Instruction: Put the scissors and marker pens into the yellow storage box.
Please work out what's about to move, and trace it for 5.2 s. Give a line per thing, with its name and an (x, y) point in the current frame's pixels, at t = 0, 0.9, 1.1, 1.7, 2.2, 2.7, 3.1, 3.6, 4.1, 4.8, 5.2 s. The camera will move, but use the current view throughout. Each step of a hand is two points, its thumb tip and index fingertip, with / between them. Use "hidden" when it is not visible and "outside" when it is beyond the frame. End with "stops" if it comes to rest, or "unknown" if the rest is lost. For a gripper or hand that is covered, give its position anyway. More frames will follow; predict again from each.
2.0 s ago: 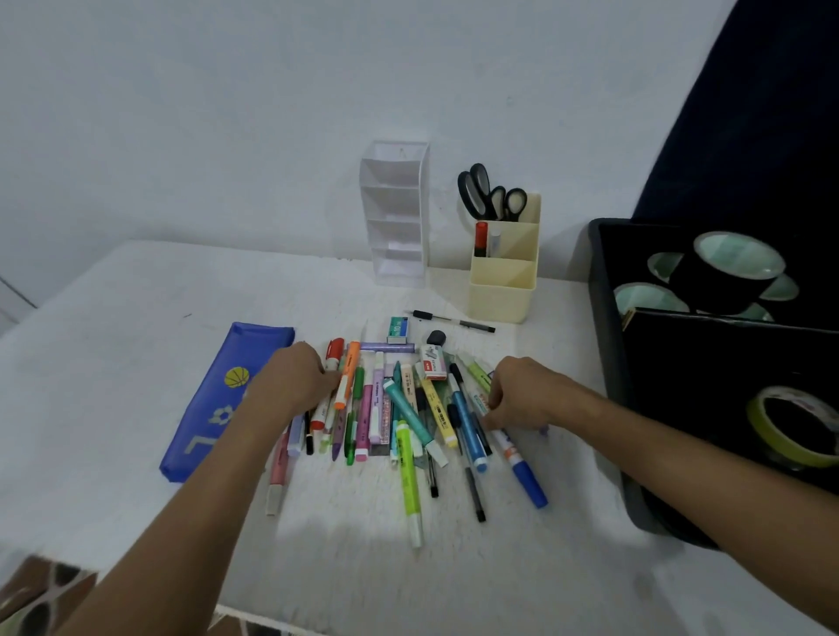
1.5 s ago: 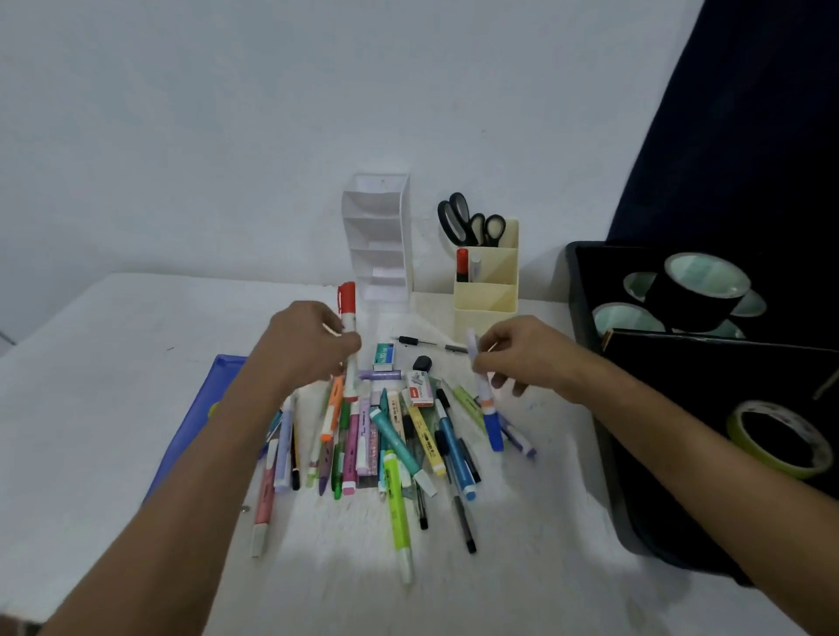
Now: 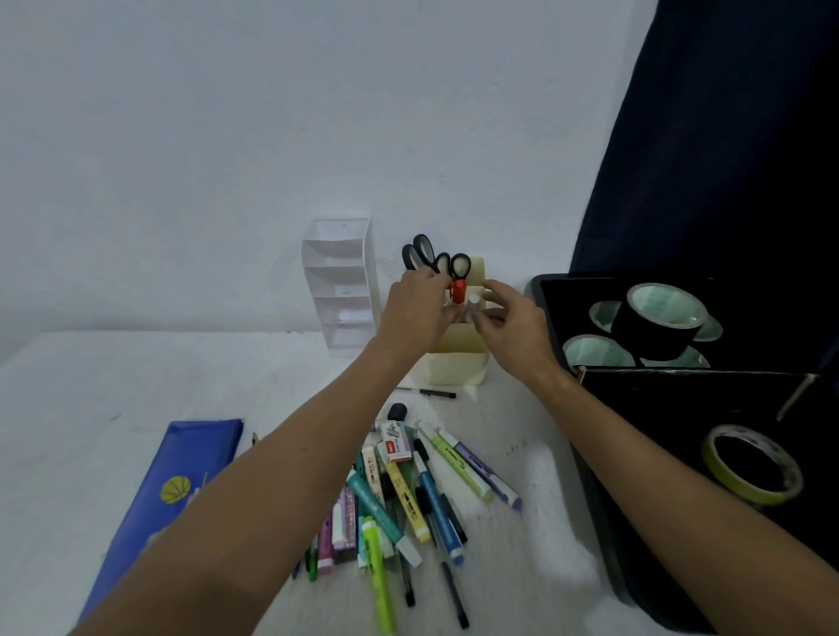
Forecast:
black ballpoint pen: (425, 392) (425, 392) (425, 392) (425, 392) (403, 390) (408, 395) (443, 366) (460, 294) (447, 333) (434, 344) (434, 344)
black ballpoint pen: (447, 513) (447, 513) (447, 513) (447, 513) (447, 513) (444, 504) (425, 442) (407, 307) (434, 329) (425, 345) (425, 345)
left hand: (464, 303)/(448, 295) (460, 293)/(443, 298) (462, 297)/(446, 292) (367, 337)/(369, 325) (419, 447)/(426, 439) (412, 466)/(433, 448) (404, 428)/(410, 425) (426, 314)/(427, 315) (445, 337)/(435, 354) (412, 368)/(413, 330) (398, 526)/(420, 530)
right hand: (475, 304)/(483, 278) (479, 313)/(485, 290) (479, 301)/(481, 289) (434, 332)/(429, 320) (436, 398)/(431, 385) (442, 406)/(441, 400) (440, 369)/(434, 362) (466, 281)/(464, 279) (449, 330)/(442, 315) (448, 353)/(447, 336) (454, 546)/(436, 537)

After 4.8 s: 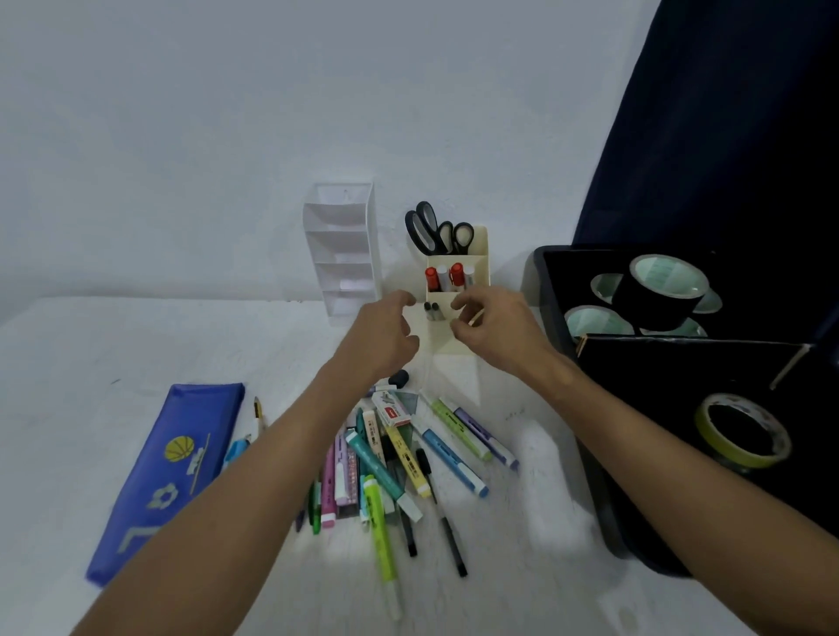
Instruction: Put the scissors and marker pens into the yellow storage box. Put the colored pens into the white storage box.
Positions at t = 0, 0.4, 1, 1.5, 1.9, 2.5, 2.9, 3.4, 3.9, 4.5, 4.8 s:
black ballpoint pen: (406, 521) (406, 521) (402, 529) (407, 400) (446, 241) (456, 298) (447, 309) stops
black ballpoint pen: (442, 514) (442, 514) (445, 506) (453, 403) (484, 238) (471, 299) (467, 310) (462, 311) stops
periwinkle highlighter: (255, 456) (255, 456) (255, 456) (255, 456) (255, 456) (255, 456) (255, 456) (255, 456) (255, 456) (260, 466) (253, 366)
orange highlighter: (305, 443) (305, 443) (305, 443) (305, 443) (305, 443) (305, 443) (305, 443) (305, 443) (305, 443) (237, 461) (243, 375)
left hand: (415, 334)/(416, 297) (401, 483)/(422, 487) (399, 521)/(430, 526) (409, 392)/(412, 380) (448, 226)/(449, 209) (464, 292)/(462, 278) (456, 318)/(453, 300) (357, 322)/(352, 280) (251, 466)/(225, 490) (262, 484)/(242, 498) (228, 387)/(226, 402)
right hand: (451, 319)/(451, 302) (455, 501)/(438, 493) (463, 541)/(428, 529) (457, 397)/(445, 381) (488, 231)/(484, 218) (475, 300)/(467, 282) (470, 320)/(463, 299) (434, 320)/(427, 282) (311, 446)/(277, 442) (308, 436)/(268, 436) (287, 360)/(284, 348)

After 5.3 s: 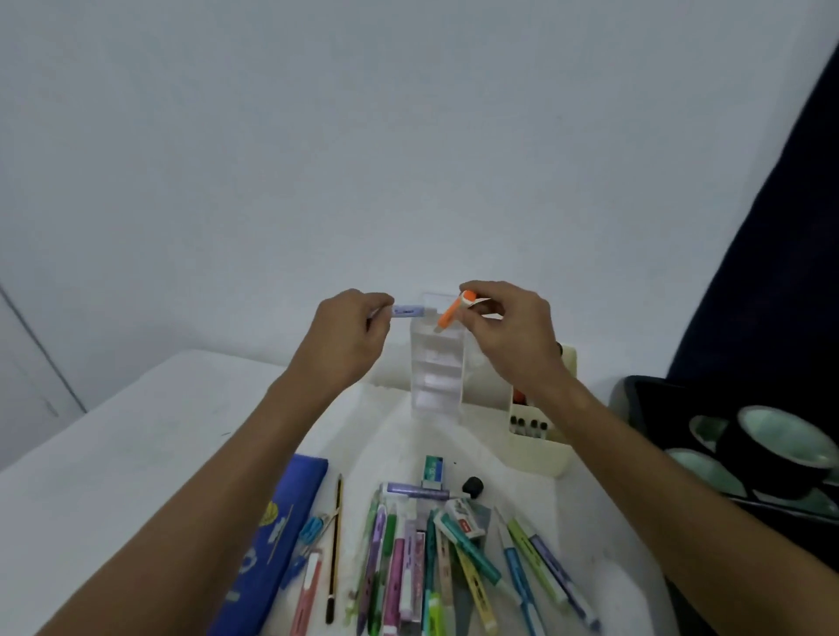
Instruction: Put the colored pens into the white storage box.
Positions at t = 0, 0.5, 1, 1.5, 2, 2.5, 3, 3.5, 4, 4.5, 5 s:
periwinkle highlighter: (404, 312) (413, 320) (415, 327) stops
orange highlighter: (455, 309) (438, 318) (427, 329) stops
coral pink highlighter: (307, 597) (307, 597) (307, 597) (307, 597) (307, 597) (301, 619) (310, 522) (421, 332) (428, 310) (433, 326) (435, 331)
purple highlighter: (418, 492) (418, 492) (418, 492) (418, 492) (418, 492) (410, 478) (401, 464) (451, 345) (461, 320) (445, 329) (446, 332)
left hand: (383, 302)/(381, 316) (413, 316)/(407, 318) (411, 323)/(401, 341) (422, 324)/(417, 330) (358, 416)/(359, 394) (324, 560)/(308, 552) (332, 479)/(332, 451) (431, 317)/(423, 299) (441, 321)/(437, 313) (443, 332)/(438, 323) (440, 334)/(432, 315)
right hand: (463, 306)/(458, 290) (434, 321)/(430, 319) (427, 330)/(420, 337) (431, 333)/(419, 319) (406, 401)/(400, 387) (382, 485)/(388, 469) (378, 438)/(365, 427) (469, 311)/(456, 299) (456, 324)/(451, 310) (443, 331)/(429, 314) (450, 333)/(437, 322)

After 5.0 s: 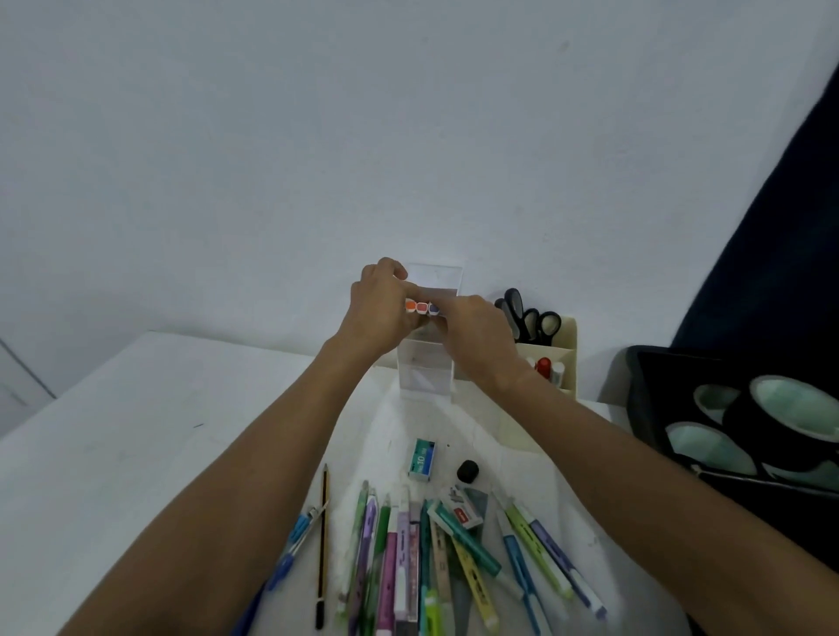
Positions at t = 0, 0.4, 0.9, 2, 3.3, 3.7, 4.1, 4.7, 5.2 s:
pale lilac highlighter: (402, 557) (402, 557) (402, 557) (396, 427) (394, 339) stops
teal highlighter: (469, 543) (469, 543) (469, 543) (444, 458) (410, 338) stops
left hand: (428, 311)/(418, 290) (421, 325)/(424, 291) (370, 474)/(367, 442) (390, 449)/(370, 455) (395, 335)/(397, 335) (402, 338)/(397, 340) (402, 328)/(402, 332) (391, 418)/(391, 388) (446, 590)/(421, 580)
right hand: (438, 310)/(424, 298) (439, 332)/(423, 298) (413, 485)/(407, 468) (427, 426)/(426, 404) (407, 343)/(403, 333) (411, 344)/(408, 332) (418, 336)/(412, 332) (427, 414)/(421, 394) (458, 594)/(476, 574)

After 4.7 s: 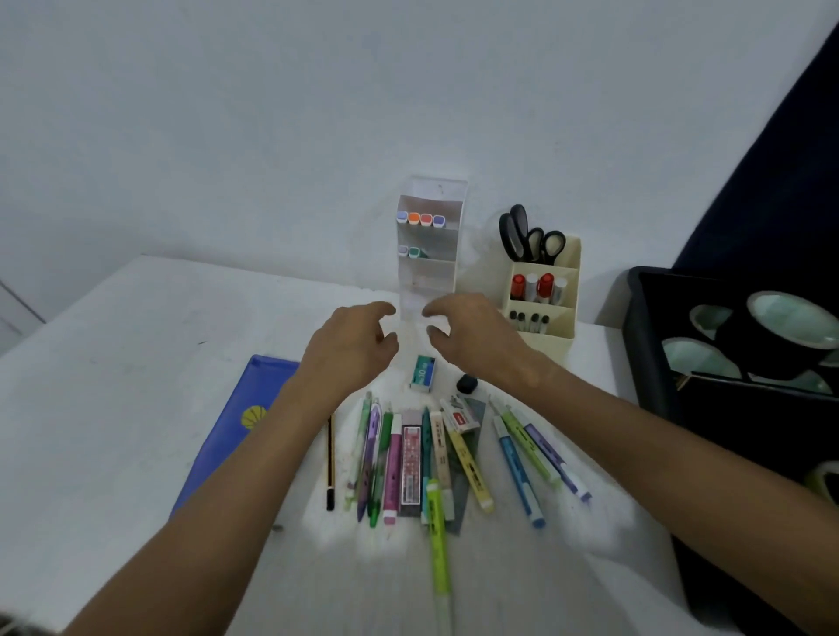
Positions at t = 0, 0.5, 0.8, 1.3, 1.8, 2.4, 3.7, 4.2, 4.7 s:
neon lime highlighter: (439, 551) (439, 551) (438, 545) (397, 430) (413, 240) (418, 259) (427, 258) stops
pastel yellow highlighter: (468, 466) (467, 470) (467, 468) (487, 416) (461, 247) (444, 265) (436, 258) stops
left hand: (395, 329)/(394, 303) (447, 479)/(424, 472) (468, 519)/(437, 483) (412, 408)/(404, 378) (412, 244)/(422, 230) (421, 255)/(423, 244) (424, 249)/(422, 248) (407, 322)/(406, 293) (378, 439)/(376, 441)
right hand: (430, 326)/(424, 309) (458, 483)/(474, 468) (455, 499)/(474, 481) (495, 395)/(496, 408) (453, 250)/(459, 256) (437, 264)/(440, 272) (443, 260)/(436, 268) (440, 311)/(438, 294) (421, 431)/(432, 406)

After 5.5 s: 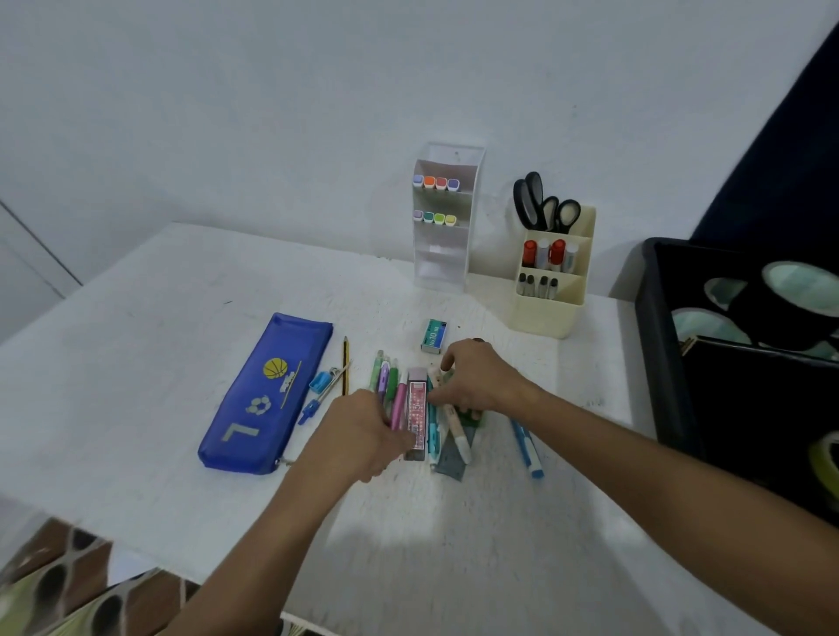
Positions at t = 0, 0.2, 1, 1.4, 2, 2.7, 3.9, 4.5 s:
magenta highlighter: (399, 407) (395, 364) (416, 222) (412, 230) (411, 243) hidden (422, 243) (422, 243)
beige highlighter: (451, 417) (438, 379) (435, 236) (426, 245) (427, 245) (424, 243) (432, 244) (432, 244)
blue highlighter: (526, 446) (526, 446) (526, 446) (526, 446) (526, 446) (526, 446) (520, 433) (472, 335)
pastel green highlighter: (536, 416) (536, 416) (536, 416) (536, 416) (536, 416) (536, 416) (528, 399) (526, 349)
left hand: (412, 432)/(393, 436) (386, 370)/(377, 396) (413, 213)/(402, 241) (414, 216)/(410, 219) (416, 243)/(417, 238) (414, 250)/(421, 241) (545, 436)/(515, 450) (472, 336)/(455, 341)
right hand: (423, 397)/(439, 374) (433, 345)/(425, 347) (427, 245)/(419, 222) (423, 250)/(420, 237) (428, 246)/(426, 242) (429, 249)/(428, 245) (537, 427)/(558, 415) (532, 345)/(540, 329)

